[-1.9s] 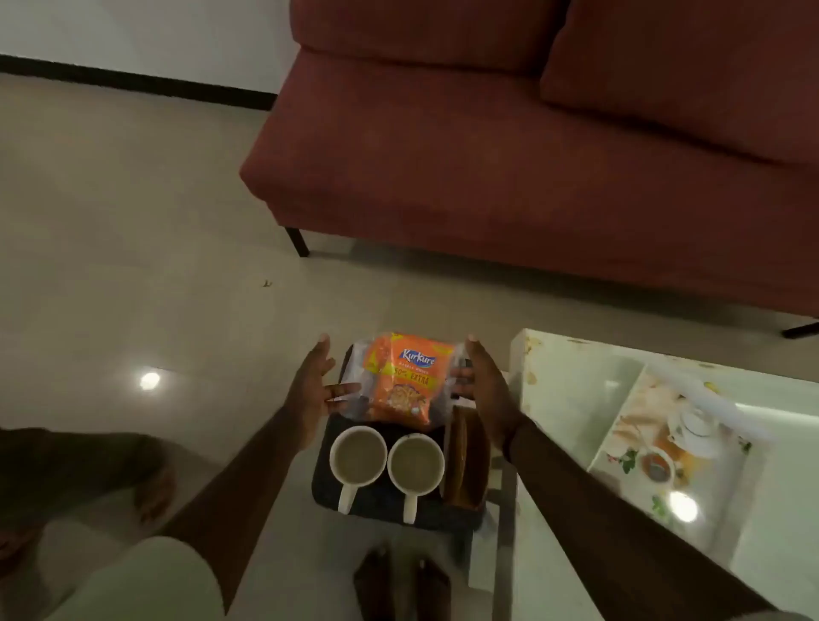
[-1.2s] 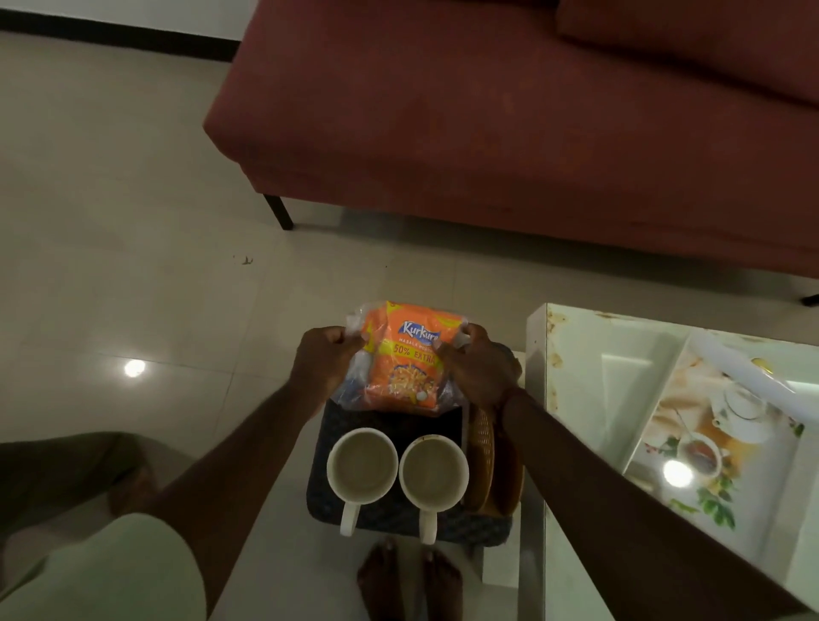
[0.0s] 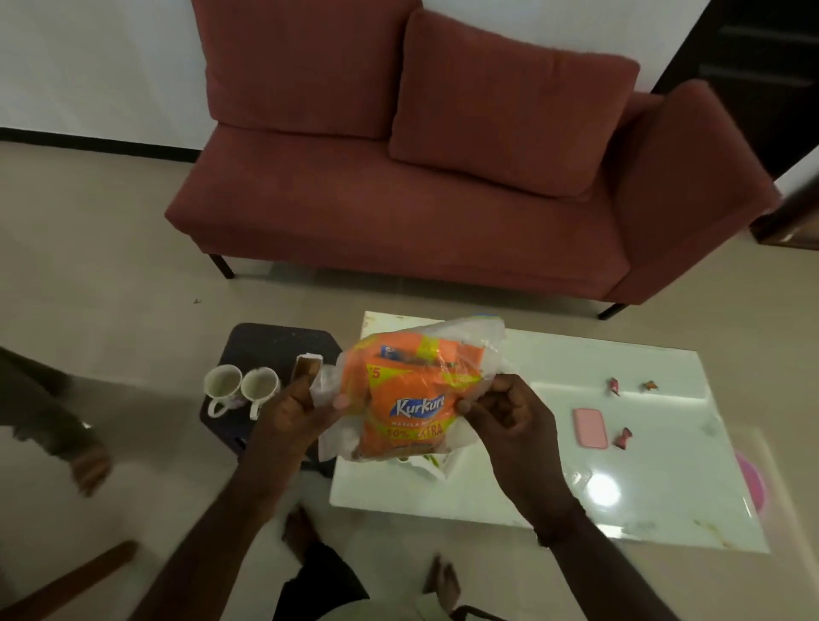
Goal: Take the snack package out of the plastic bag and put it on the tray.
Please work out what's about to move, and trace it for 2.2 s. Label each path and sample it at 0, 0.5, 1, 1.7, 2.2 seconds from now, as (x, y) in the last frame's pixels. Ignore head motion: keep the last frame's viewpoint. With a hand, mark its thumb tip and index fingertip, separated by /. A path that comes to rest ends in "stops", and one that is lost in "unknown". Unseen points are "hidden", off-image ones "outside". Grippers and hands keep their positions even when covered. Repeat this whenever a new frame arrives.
clear zip bag with blue seal: (409, 391) (507, 469) (517, 482) (501, 559) (503, 548)
orange Kurkure snack packet: (409, 407) (525, 535) (541, 510) hidden hidden
left hand: (345, 390)/(353, 385) (473, 410)/(480, 443) (521, 457)/(526, 465) (512, 531)/(508, 525) (498, 522)/(500, 544)
right hand: (459, 403)/(469, 398) (581, 490)/(572, 488) (619, 513)/(619, 494) (503, 508)/(496, 522) (504, 510)/(514, 541)

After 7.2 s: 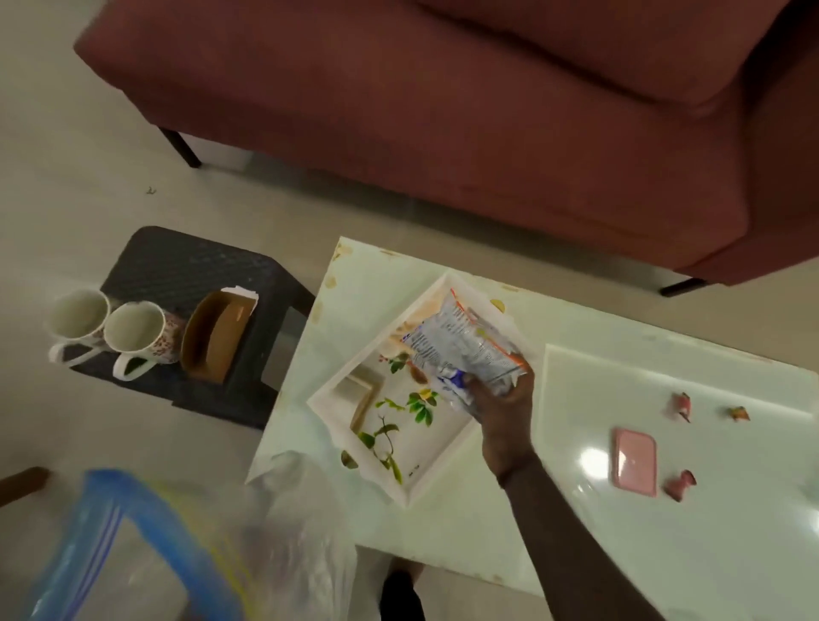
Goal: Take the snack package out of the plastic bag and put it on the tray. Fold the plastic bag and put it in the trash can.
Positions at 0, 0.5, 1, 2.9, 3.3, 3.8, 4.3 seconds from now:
clear zip bag with blue seal: hidden hidden (416, 557) outside outside outside outside
orange Kurkure snack packet: (458, 348) (447, 358) (439, 338) stops

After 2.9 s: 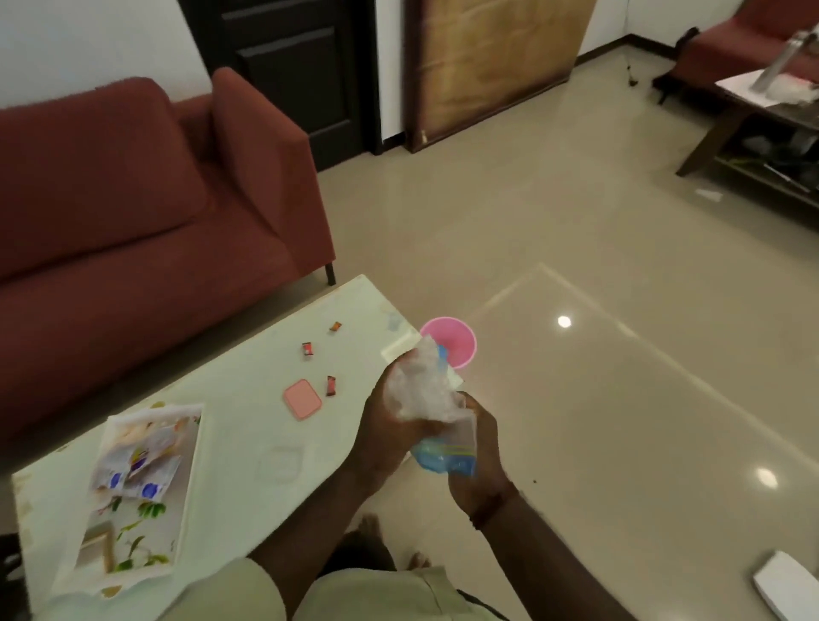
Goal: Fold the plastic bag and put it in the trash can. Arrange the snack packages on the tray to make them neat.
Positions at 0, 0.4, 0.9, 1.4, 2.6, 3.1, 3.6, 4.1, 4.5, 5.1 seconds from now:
clear zip bag with blue seal: (431, 407) (460, 340) (475, 300) (454, 318) (445, 336) stops
left hand: (398, 383)/(391, 378) (462, 320)/(457, 318) (464, 287)/(474, 296) (456, 311)/(443, 309) (459, 330)/(450, 322) (453, 335)/(443, 323) (420, 324)/(396, 307) (387, 365)/(356, 344) (333, 422)/(293, 404) (94, 601)/(27, 587)
right hand: (444, 419)/(433, 403) (484, 362)/(500, 321) (479, 316)/(472, 291) (469, 320)/(456, 312) (449, 348)/(447, 341) (459, 332)/(457, 324) (461, 304)/(468, 275) (447, 334)/(456, 296) (393, 372)/(396, 324) (189, 522)/(198, 448)

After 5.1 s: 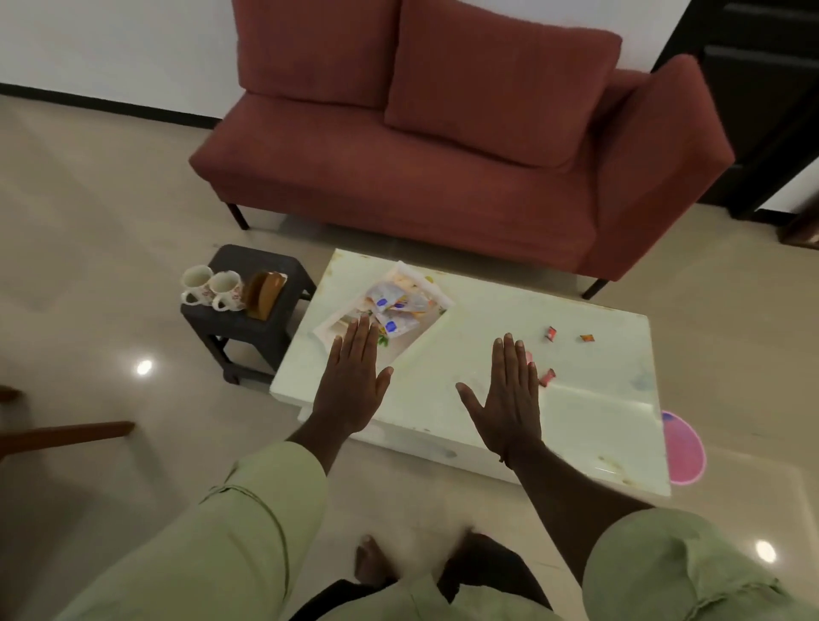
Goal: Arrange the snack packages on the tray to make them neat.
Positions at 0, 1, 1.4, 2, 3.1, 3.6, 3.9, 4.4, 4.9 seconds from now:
orange Kurkure snack packet: (388, 296) (388, 296) (387, 296) (402, 277) stops
orange Kurkure snack packet: (413, 305) (413, 305) (413, 305) (413, 305) (415, 303) (428, 297) stops
orange Kurkure snack packet: (397, 323) (397, 323) (397, 323) (397, 323) (397, 323) (397, 323) (397, 323) (397, 323) (390, 304)
left hand: (390, 370)/(372, 328) (370, 320)/(367, 300) (376, 305)/(379, 294) (403, 259)/(400, 261) (395, 305)/(403, 294) (413, 285)/(411, 292) (415, 275)/(414, 281) (368, 336)/(387, 309) (379, 298)/(383, 300)
right hand: (464, 382)/(501, 342) (412, 303)/(412, 286) (403, 299)/(402, 294) (416, 269)/(416, 281) (426, 308)/(424, 300) (445, 289)/(445, 294) (448, 296)/(458, 298) (397, 350)/(403, 327) (406, 300)/(405, 308)

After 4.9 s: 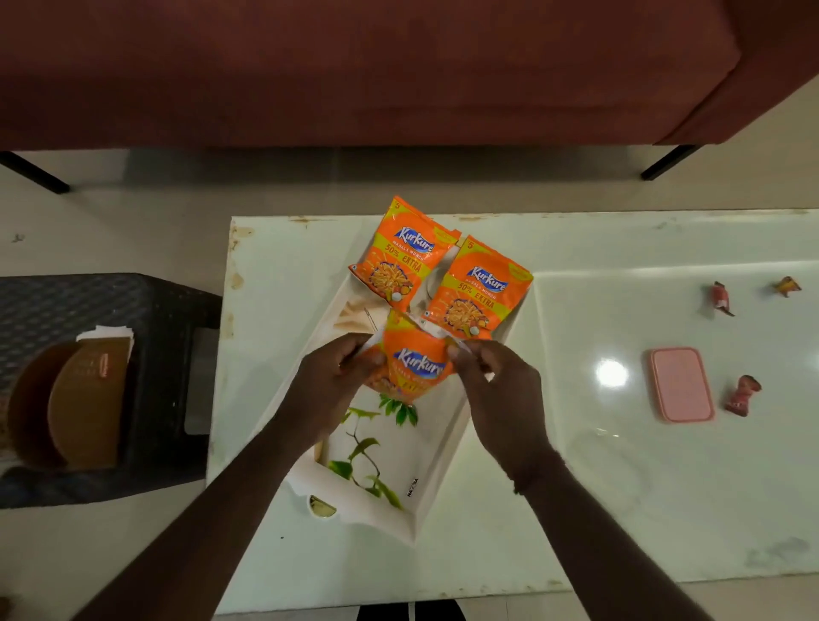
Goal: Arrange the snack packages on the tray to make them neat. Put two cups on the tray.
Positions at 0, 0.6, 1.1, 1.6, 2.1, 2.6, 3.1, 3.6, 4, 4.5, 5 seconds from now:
orange Kurkure snack packet: (412, 359) (425, 306) (427, 297) stops
white floral mug: outside outside outside outside outside outside outside outside (121, 472) (331, 374) (357, 344)
white floral mug: outside outside outside outside outside outside outside (7, 541) (308, 487) (428, 400) (431, 383)
left hand: (381, 350)/(389, 346) (383, 299)/(380, 309) (397, 378)/(399, 336) (387, 407)/(380, 347) (140, 514)/(88, 443) outside outside outside (70, 551)/(89, 594) (314, 415)/(322, 444) (335, 383)/(342, 409)
right hand: (455, 346)/(454, 363) (475, 274)/(474, 278) (407, 408)/(410, 362) (405, 408)/(417, 352) (185, 483)/(234, 394) outside outside outside (274, 575)/(224, 618) (412, 447)/(385, 470) (412, 427)/(383, 443)

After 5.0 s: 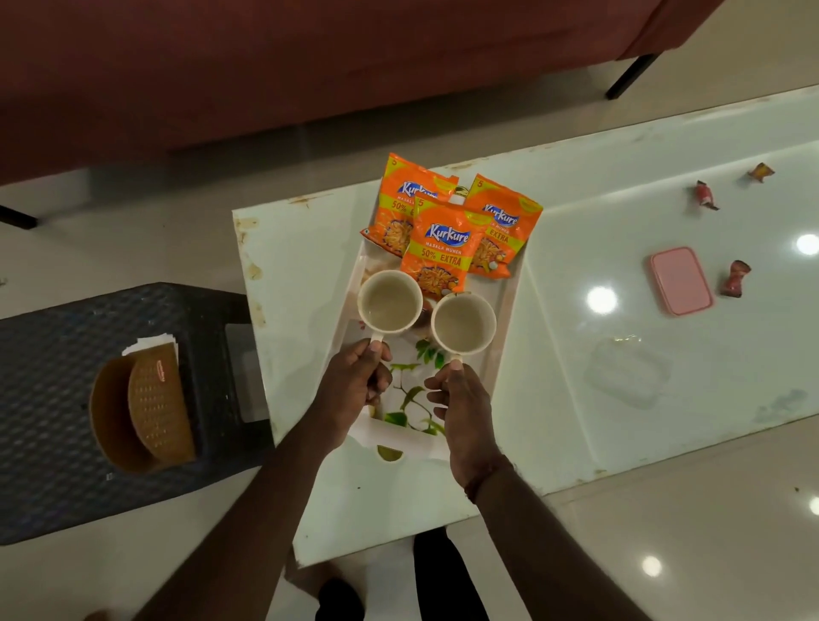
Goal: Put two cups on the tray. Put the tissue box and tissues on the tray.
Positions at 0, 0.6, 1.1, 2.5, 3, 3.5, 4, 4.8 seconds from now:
brown tissue holder: (142, 407) (142, 407) (142, 407) (279, 413) (404, 408) (405, 404) stops
stack of white tissues: (150, 342) (150, 342) (150, 342) (150, 342) (150, 342) (150, 342) (150, 342) (170, 391)
left hand: (378, 342)/(390, 363) (350, 370)/(326, 344) (160, 485)/(131, 444) (221, 407)/(237, 367) (363, 414)/(366, 372) (361, 412)/(364, 367) (214, 396)/(199, 353) (145, 367)/(118, 346)
right hand: (456, 364)/(433, 384) (418, 385)/(452, 364) (198, 462)/(251, 395) (318, 470)/(339, 415) (444, 448)/(455, 400) (445, 431)/(462, 394) (332, 450)/(356, 401) (149, 433)/(179, 430)

